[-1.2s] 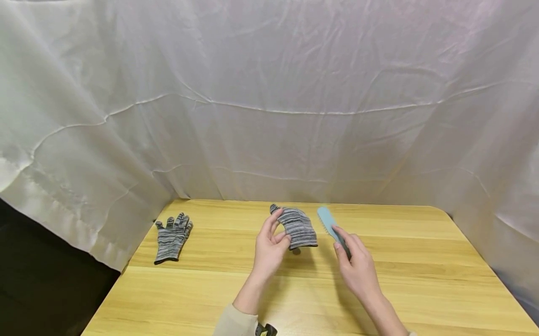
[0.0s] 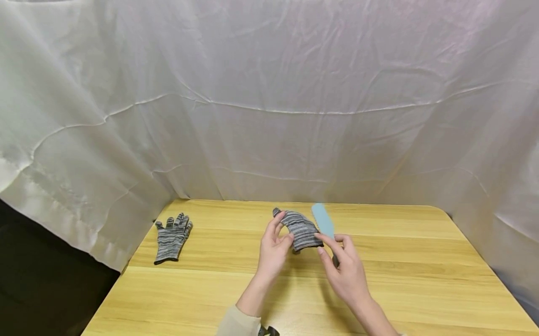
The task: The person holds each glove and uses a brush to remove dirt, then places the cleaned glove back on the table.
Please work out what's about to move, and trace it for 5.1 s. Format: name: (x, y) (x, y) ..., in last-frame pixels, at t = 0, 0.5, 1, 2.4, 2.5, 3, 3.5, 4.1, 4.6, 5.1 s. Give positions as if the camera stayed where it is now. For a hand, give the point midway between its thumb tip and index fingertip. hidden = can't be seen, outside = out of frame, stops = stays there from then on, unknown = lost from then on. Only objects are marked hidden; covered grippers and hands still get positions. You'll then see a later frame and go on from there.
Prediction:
grey striped knit glove: (300, 228) (300, 229) (302, 232) (308, 231) (309, 231) (314, 230) (318, 227) (318, 229) (317, 229) (310, 222)
light blue brush: (328, 231) (324, 235) (321, 237) (327, 232) (330, 232) (336, 230) (340, 228) (335, 229) stops
left hand: (290, 222) (294, 224) (298, 228) (304, 231) (305, 231) (302, 228) (310, 236) (316, 237) (310, 232) (308, 232)
right hand: (319, 243) (314, 248) (311, 253) (325, 243) (327, 242) (337, 236) (340, 235) (336, 236) stops

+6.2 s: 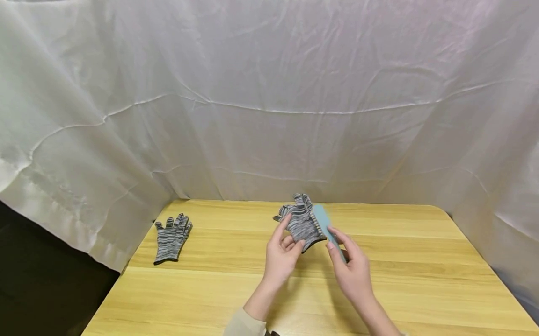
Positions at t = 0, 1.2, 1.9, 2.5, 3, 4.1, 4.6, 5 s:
light blue brush: (328, 231) (312, 240) (316, 238) (319, 237) (323, 236) (319, 236) stops
right hand: (330, 236) (316, 245) (320, 244) (323, 242) (327, 241) (322, 243) stops

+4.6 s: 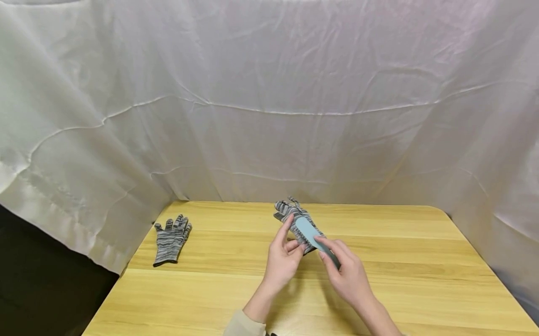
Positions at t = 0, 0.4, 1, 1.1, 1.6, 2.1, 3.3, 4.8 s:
light blue brush: (315, 240) (317, 238) (319, 237) (321, 237) (339, 230) (327, 234) (319, 238) (335, 231)
right hand: (319, 245) (321, 244) (324, 243) (326, 242) (340, 237) (329, 240) (322, 244) (337, 236)

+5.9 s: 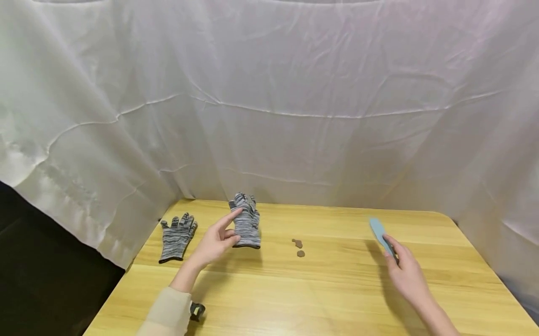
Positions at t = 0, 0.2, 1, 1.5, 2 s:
grey striped knit glove: (246, 221) (240, 226) (218, 240) (214, 240) hidden
light blue brush: (383, 239) (388, 241) (397, 253) (395, 256) hidden
left hand: (243, 224) (236, 227) (215, 236) (209, 240) unknown
right hand: (387, 243) (392, 245) (402, 253) (403, 256) unknown

